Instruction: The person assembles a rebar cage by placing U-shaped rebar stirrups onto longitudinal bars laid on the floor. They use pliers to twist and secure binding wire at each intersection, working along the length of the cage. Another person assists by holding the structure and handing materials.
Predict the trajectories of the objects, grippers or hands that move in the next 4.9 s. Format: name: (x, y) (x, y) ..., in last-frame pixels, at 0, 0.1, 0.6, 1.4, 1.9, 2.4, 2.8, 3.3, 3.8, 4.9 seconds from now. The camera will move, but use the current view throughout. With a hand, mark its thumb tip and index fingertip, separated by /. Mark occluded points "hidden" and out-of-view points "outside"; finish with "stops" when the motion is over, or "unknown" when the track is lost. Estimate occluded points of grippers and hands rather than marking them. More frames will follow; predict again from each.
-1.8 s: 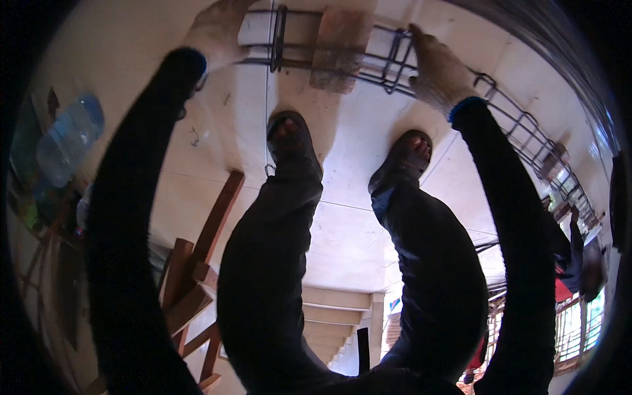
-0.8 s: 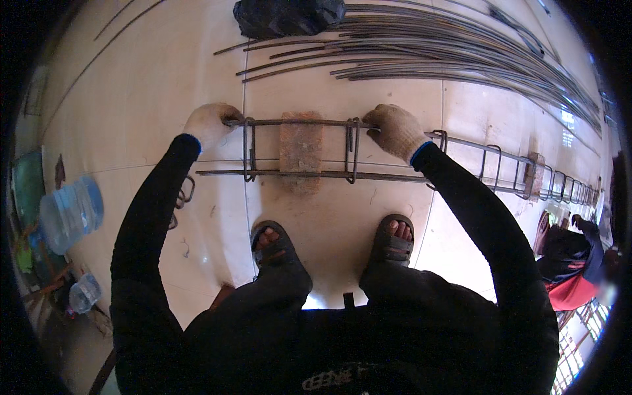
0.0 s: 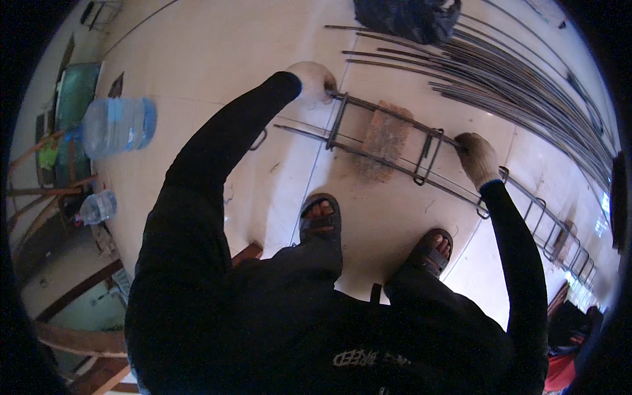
long rebar cage with stirrups: (492, 193) (495, 191) (494, 192) (485, 188) (490, 183) (474, 155) (438, 145) (469, 184) (486, 188) (486, 189)
thin binding wire: hidden hidden hidden hidden (426, 385) (426, 385) hidden hidden hidden (385, 238)
left hand: (324, 99)/(322, 93) (326, 99)/(326, 93) (324, 100)/(322, 92) (308, 92)/(307, 85) (315, 91)/(321, 85) (353, 80)/(354, 65) (332, 25)/(335, 27) (340, 113)/(334, 96) (315, 99)/(310, 94) (323, 153)/(316, 140)
right hand: (457, 144)/(458, 143) (460, 145)/(460, 139) (416, 191)/(431, 170) (380, 167)/(383, 163) (403, 171)/(407, 160) (426, 356)/(424, 358) (424, 371)/(427, 374) (447, 328)/(443, 330) (505, 331)/(504, 328) (394, 254)/(401, 242)

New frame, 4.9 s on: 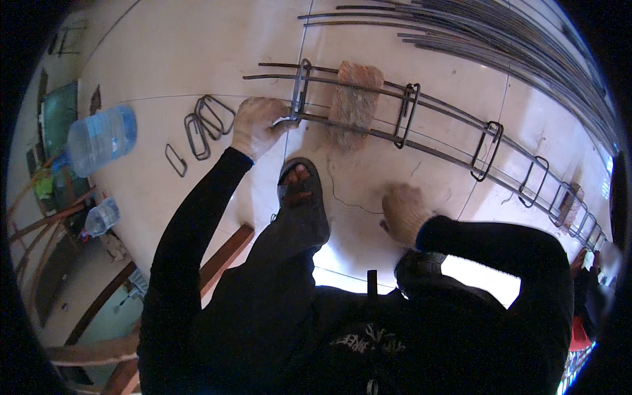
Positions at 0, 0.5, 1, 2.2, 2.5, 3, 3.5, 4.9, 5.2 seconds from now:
thin binding wire: (367, 209) (348, 209) (318, 240) stops
left hand: (293, 125)/(284, 114) (296, 122)/(287, 109) (311, 129)/(297, 106) (344, 134)/(327, 117) (352, 134)/(325, 121) (347, 135)/(333, 116) (300, 133)/(290, 107) (239, 104)/(232, 97) (286, 125)/(284, 119)
right hand: (384, 223)/(391, 209) (329, 191)/(318, 179) (362, 149)/(378, 128) (380, 108)/(385, 87) (369, 79)/(373, 56) (363, 65)/(372, 51) (364, 79)/(371, 57) (356, 64)/(365, 54) (328, 93)/(340, 69)

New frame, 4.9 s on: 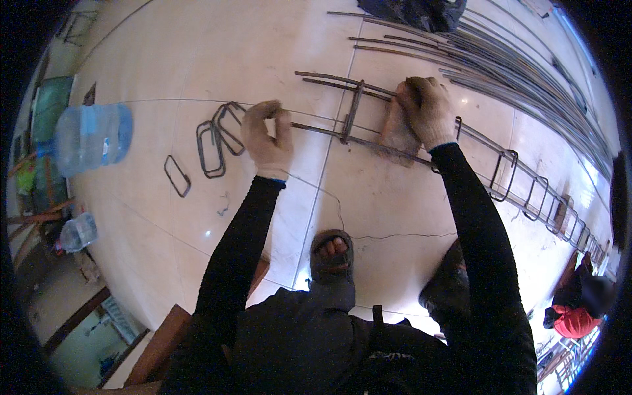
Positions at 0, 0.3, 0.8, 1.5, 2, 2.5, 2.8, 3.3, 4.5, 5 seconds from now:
thin binding wire: (360, 237) (360, 237) (354, 225) (340, 215) (349, 168) (338, 167) (339, 168) (336, 188) (328, 199) (294, 216)
left hand: (282, 113)/(272, 104) (326, 145)/(321, 139) (319, 148)/(314, 139) (357, 135)/(351, 120) (353, 124)/(346, 121) (347, 134)/(343, 125) (343, 134)/(339, 128) (334, 142)/(343, 130) (336, 124)/(327, 121) (289, 103)/(284, 103)
right hand: (403, 92)/(410, 83) (391, 113)/(405, 92) (357, 216)/(344, 214) (349, 156)/(345, 147) (357, 161)/(350, 155) (342, 152)/(337, 153) (340, 152)/(333, 152) (323, 161)/(316, 150) (336, 156)/(331, 151) (336, 156)/(333, 151)

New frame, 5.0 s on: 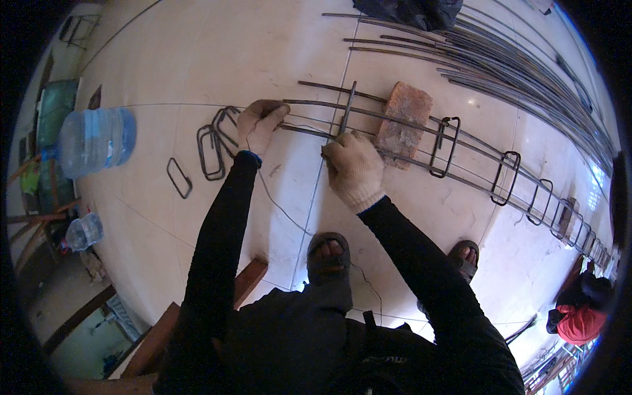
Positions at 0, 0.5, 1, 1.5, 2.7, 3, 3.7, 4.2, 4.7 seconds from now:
thin binding wire: (291, 219) (330, 206) (348, 241) (353, 234) (368, 223) (365, 224) (364, 233) (348, 254) (332, 220)
left hand: (285, 107)/(281, 106) (328, 189)/(327, 178) (328, 145)/(327, 139) (332, 142)/(339, 141) (341, 146)/(348, 143) (340, 145)/(346, 145) (336, 138)/(340, 140) (329, 149)/(326, 146) (327, 143)/(323, 153)
right hand: (331, 159)/(328, 154) (335, 164)/(330, 159) (341, 153)/(338, 149) (359, 129)/(358, 130) (358, 131)/(363, 123) (357, 131)/(360, 125) (349, 139)/(350, 137) (341, 145)/(343, 141) (332, 159)/(333, 151)

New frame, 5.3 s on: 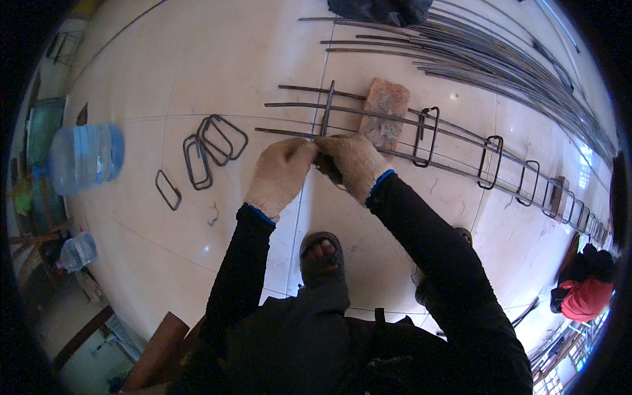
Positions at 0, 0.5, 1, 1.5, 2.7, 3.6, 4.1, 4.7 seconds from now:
thin binding wire: (331, 178) (348, 204) (321, 183) (316, 203) (309, 206) (356, 196) (325, 210) (302, 224)
long-handled pliers: hidden hidden hidden hidden (451, 331) (505, 245) (376, 189) (355, 187)
left hand: (310, 144)/(311, 155) (321, 148)/(328, 154) (324, 136)/(320, 143) (306, 145)/(314, 161) (283, 123)/(275, 134) (304, 137)/(297, 143) (316, 138)/(303, 145) (316, 140)/(300, 147)
right hand: (322, 160)/(318, 154) (345, 132)/(339, 129) (306, 169)/(310, 169) (330, 141)/(323, 131) (476, 316)/(471, 320) (498, 260)/(498, 250) (371, 193)/(365, 189) (346, 196)/(350, 192)

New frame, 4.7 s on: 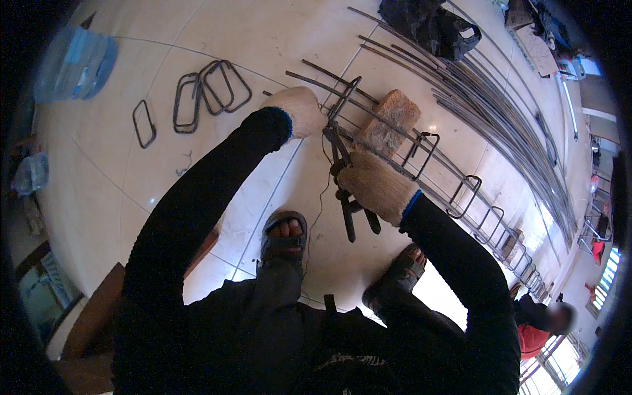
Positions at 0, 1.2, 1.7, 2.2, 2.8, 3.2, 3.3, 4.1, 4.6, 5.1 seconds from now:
thin binding wire: (322, 197) (293, 222) (293, 222) (293, 222) (293, 222) (293, 222) (293, 222) (293, 222) (293, 222) hidden
long-handled pliers: (348, 178) (334, 175) (349, 175) (348, 166) (350, 171) (362, 177) (356, 178) (356, 175) (359, 175) (361, 180)
left hand: (323, 122)/(302, 123) (323, 122)/(329, 150) (341, 125)/(354, 152) (339, 136)/(374, 144) (345, 144)/(361, 163) (357, 142)/(365, 158) (357, 144)/(367, 160) (356, 140)/(363, 157) (358, 150)/(363, 159) (362, 145)/(362, 159)
right hand: (337, 184)/(339, 182) (334, 160)/(324, 166) (331, 205)/(350, 189) (354, 188)/(337, 186) (350, 176)/(338, 201) (356, 204)/(375, 199) (347, 204)/(362, 202) (342, 210)/(372, 195) (344, 198)/(352, 206) (350, 208)/(366, 198)

